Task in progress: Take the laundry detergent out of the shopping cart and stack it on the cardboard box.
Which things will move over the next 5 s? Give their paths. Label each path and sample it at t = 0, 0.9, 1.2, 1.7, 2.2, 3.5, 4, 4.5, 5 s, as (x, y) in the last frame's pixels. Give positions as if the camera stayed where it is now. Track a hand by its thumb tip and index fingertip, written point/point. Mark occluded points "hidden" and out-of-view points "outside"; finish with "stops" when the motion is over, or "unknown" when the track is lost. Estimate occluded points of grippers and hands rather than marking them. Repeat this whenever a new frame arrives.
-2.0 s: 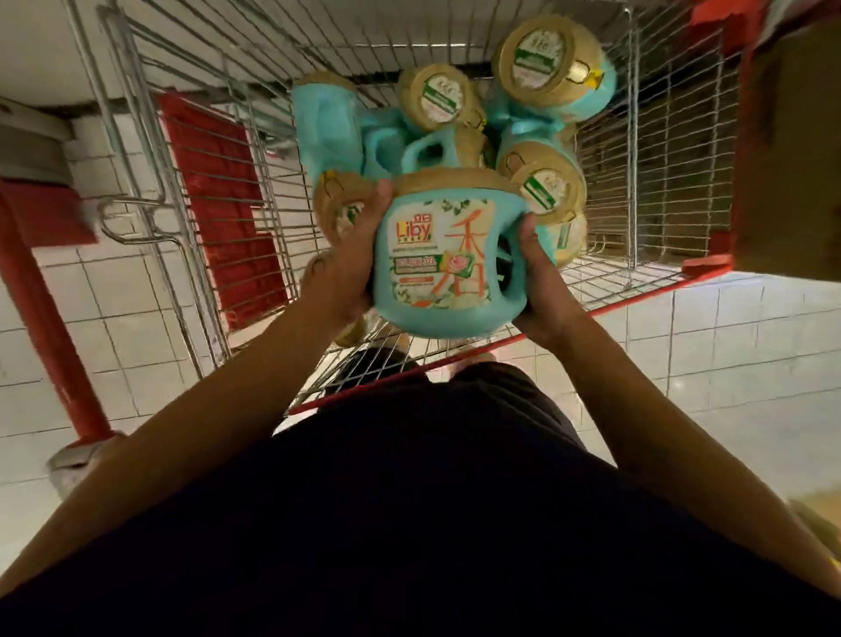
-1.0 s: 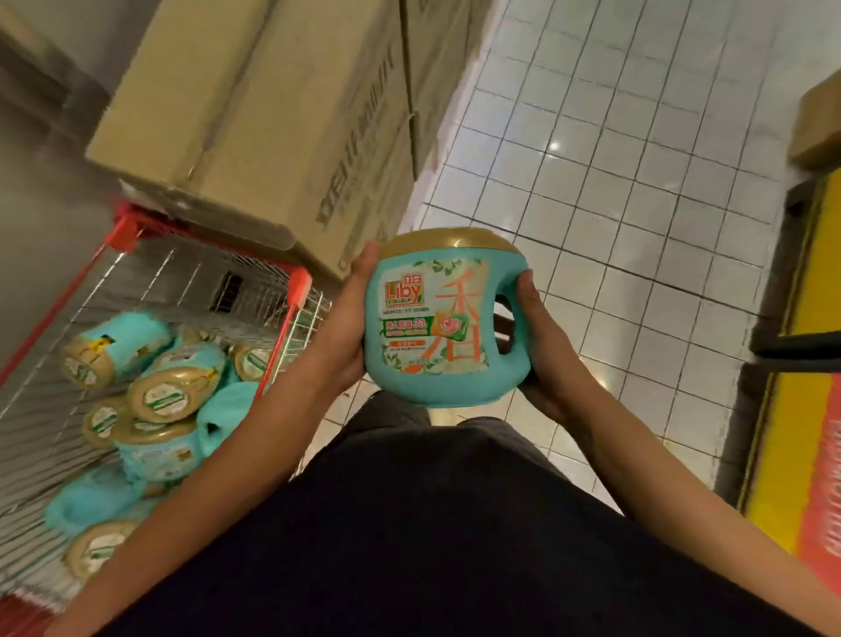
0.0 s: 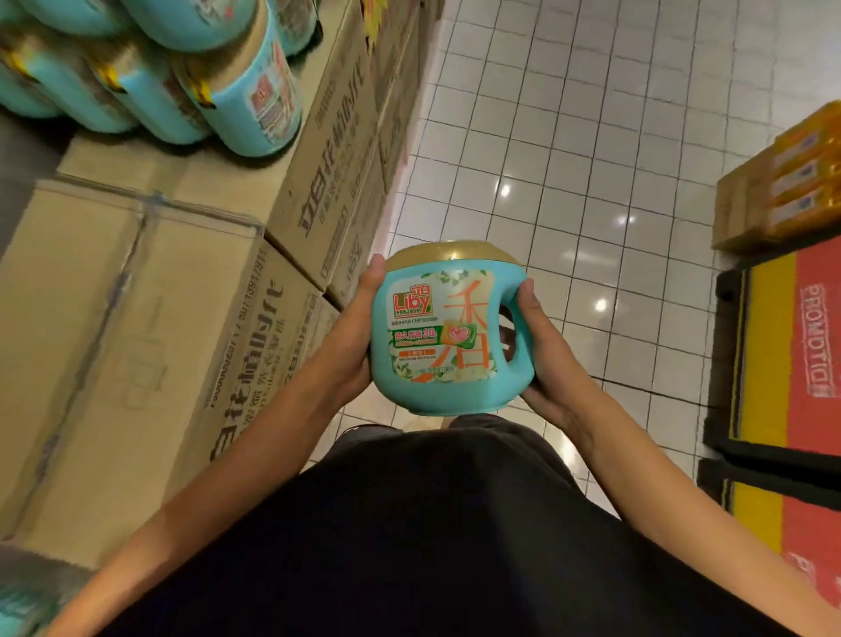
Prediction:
teal detergent jug with gold lid: (449, 328) (226, 246) (176, 210) (95, 181) (27, 162) outside stops
left hand: (378, 263)/(429, 288) (178, 235)/(173, 240) (161, 219)/(60, 195) (78, 180)/outside (18, 167)/outside outside (12, 234)/outside (116, 291)/(114, 274) (286, 329)/(282, 314)
right hand: (522, 285)/(480, 302) (181, 141)/(200, 190) (145, 132)/(164, 144) (94, 140)/(99, 148) (33, 123)/(35, 144) (11, 143)/(41, 165) (139, 192)/(130, 206) (197, 198)/(192, 217) (308, 212)/(304, 229)

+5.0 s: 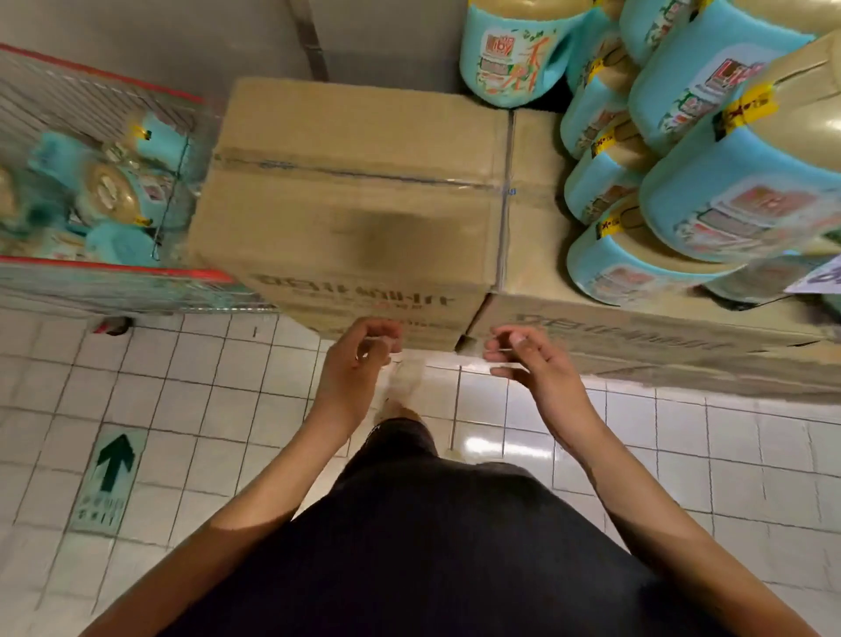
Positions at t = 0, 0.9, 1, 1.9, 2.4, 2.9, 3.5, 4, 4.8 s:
teal detergent jug with gold lid: hidden hidden hidden (4, 181) (4, 181) (4, 181) (4, 181) (3, 177) outside
left hand: (384, 340)/(399, 333) outside outside outside outside outside outside outside outside
right hand: (512, 337)/(493, 335) (169, 565)/(159, 583) (125, 575)/(112, 596) outside outside outside outside outside outside

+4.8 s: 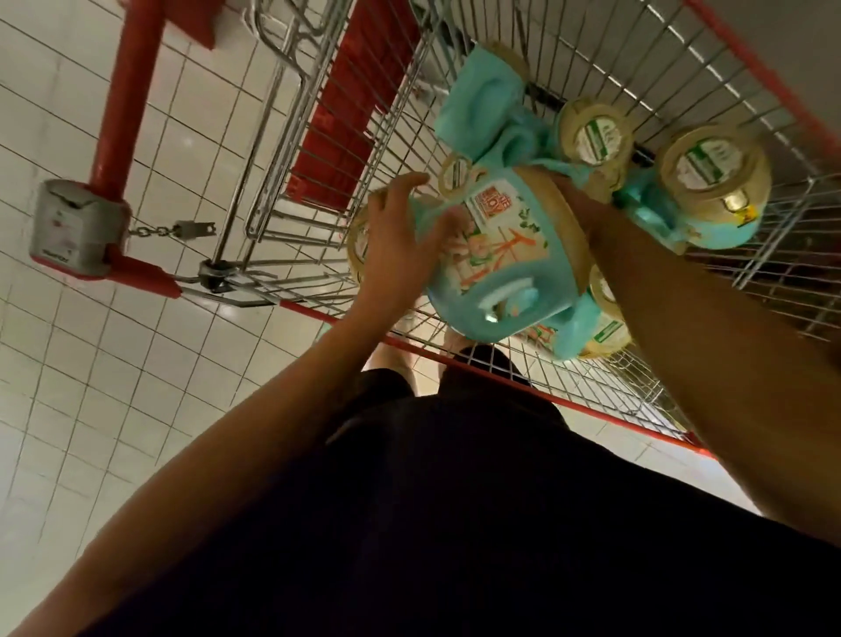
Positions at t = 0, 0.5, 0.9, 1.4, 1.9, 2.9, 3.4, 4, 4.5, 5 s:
teal detergent jug with gold lid: (499, 252) (481, 250) (489, 287) (463, 351) (598, 554) outside outside outside outside outside
left hand: (455, 210)/(440, 194) (439, 246)/(442, 247) (429, 241)/(466, 248) (404, 279)/(451, 301) (606, 495)/(626, 505) outside outside outside outside outside
right hand: (518, 178)/(501, 203) (572, 194)/(507, 213) (596, 196)/(516, 220) (590, 335)/(510, 306) (727, 595)/(649, 496) outside outside outside outside outside

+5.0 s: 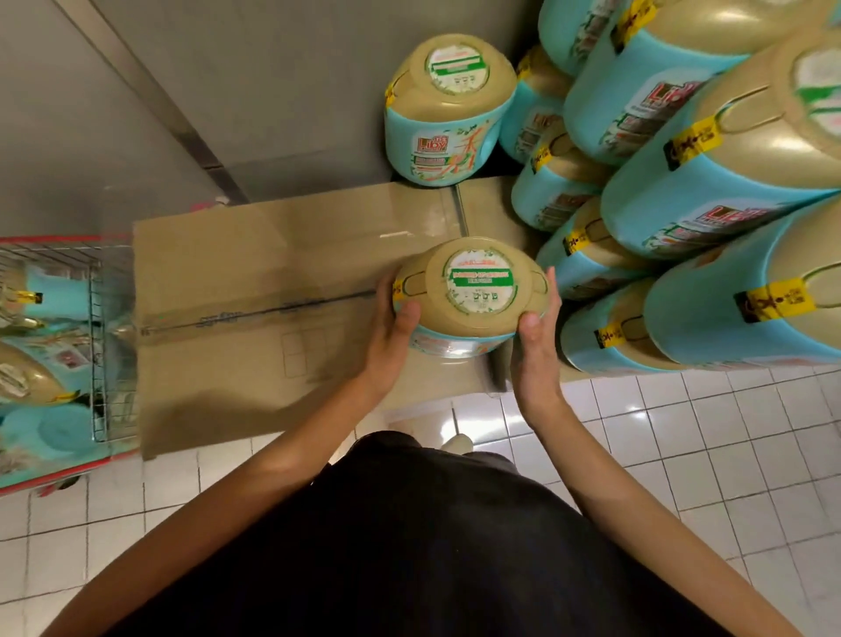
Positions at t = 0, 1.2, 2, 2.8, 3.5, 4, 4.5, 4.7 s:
teal detergent jug with gold lid: (468, 297) (462, 179) (484, 243) hidden hidden hidden hidden hidden
left hand: (424, 293)/(405, 273) (423, 180)/(420, 181) (395, 462)/(404, 445) outside outside outside outside outside
right hand: (511, 301)/(537, 280) (519, 173)/(497, 181) (525, 421)/(493, 419) outside outside outside outside outside

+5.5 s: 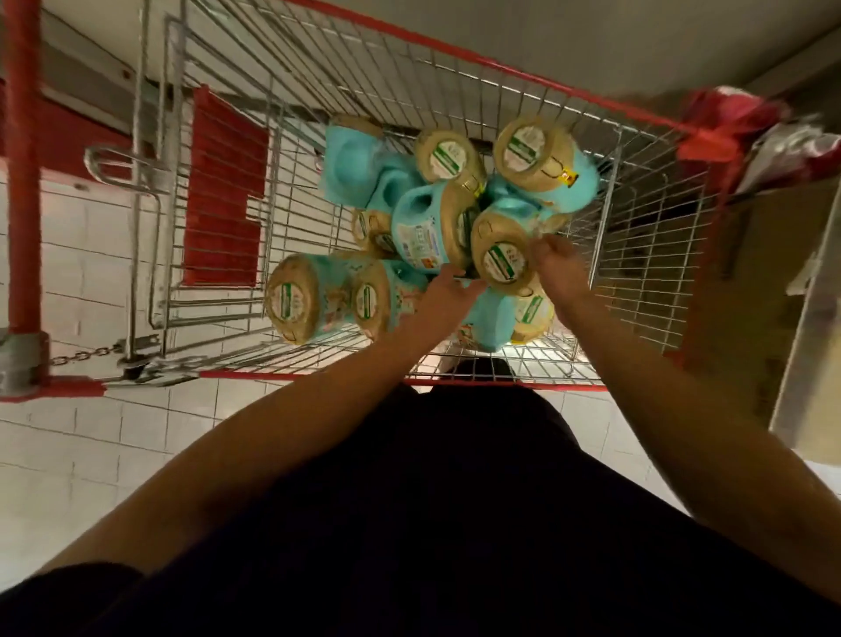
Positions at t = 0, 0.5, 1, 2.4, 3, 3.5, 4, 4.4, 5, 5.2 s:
teal detergent jug with gold lid: (509, 246) (509, 242) (505, 248) (354, 347) (460, 442) (701, 588) outside outside outside outside
left hand: (485, 282)/(469, 280) (529, 251)/(462, 240) (523, 240)/(461, 235) (264, 326)/(333, 319) (396, 379)/(452, 398) (729, 567)/(733, 569) outside outside outside outside
right hand: (535, 242)/(528, 245) (530, 213)/(535, 218) (529, 208)/(524, 222) (409, 319)/(380, 322) (559, 450)/(509, 415) outside/(733, 563) outside outside outside outside

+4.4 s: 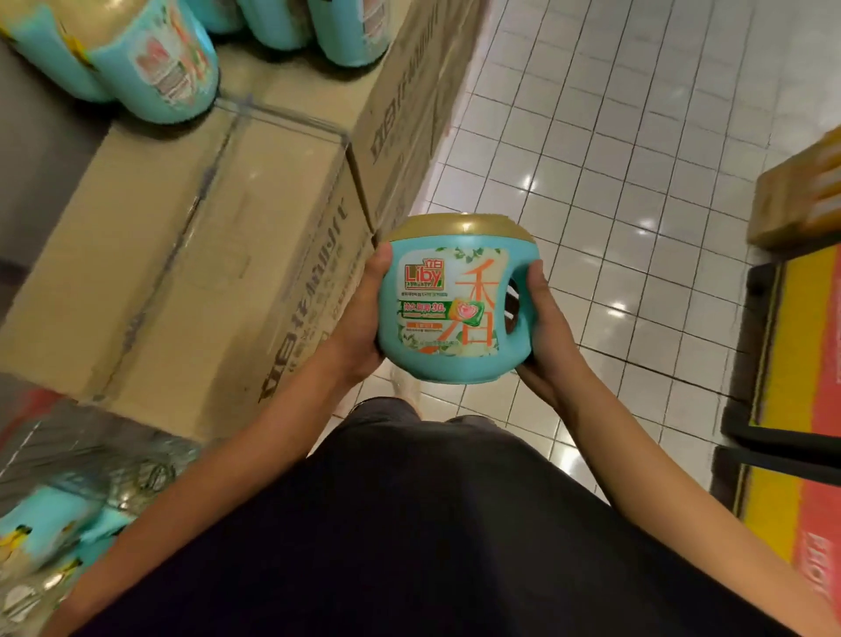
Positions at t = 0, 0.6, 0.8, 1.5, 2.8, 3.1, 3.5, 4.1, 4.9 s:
teal detergent jug with gold lid: (456, 298) (437, 151) (404, 121) (274, 85) (221, 60) (215, 49) (215, 54) (215, 54) hidden
left hand: (389, 248)/(433, 262) (370, 90)/(413, 122) (328, 80)/(373, 97) (215, 45)/(235, 112) (196, 67)/(174, 94) (202, 90)/(180, 94) (197, 131)/(203, 132) (411, 239)/(402, 238) outside
right hand: (528, 263)/(489, 271) (492, 94)/(463, 132) (443, 50)/(419, 96) (307, 26)/(282, 65) (268, 51)/(254, 63) (282, 54)/(264, 63) (321, 57)/(309, 84) (450, 128)/(436, 162) (512, 528)/(531, 554)

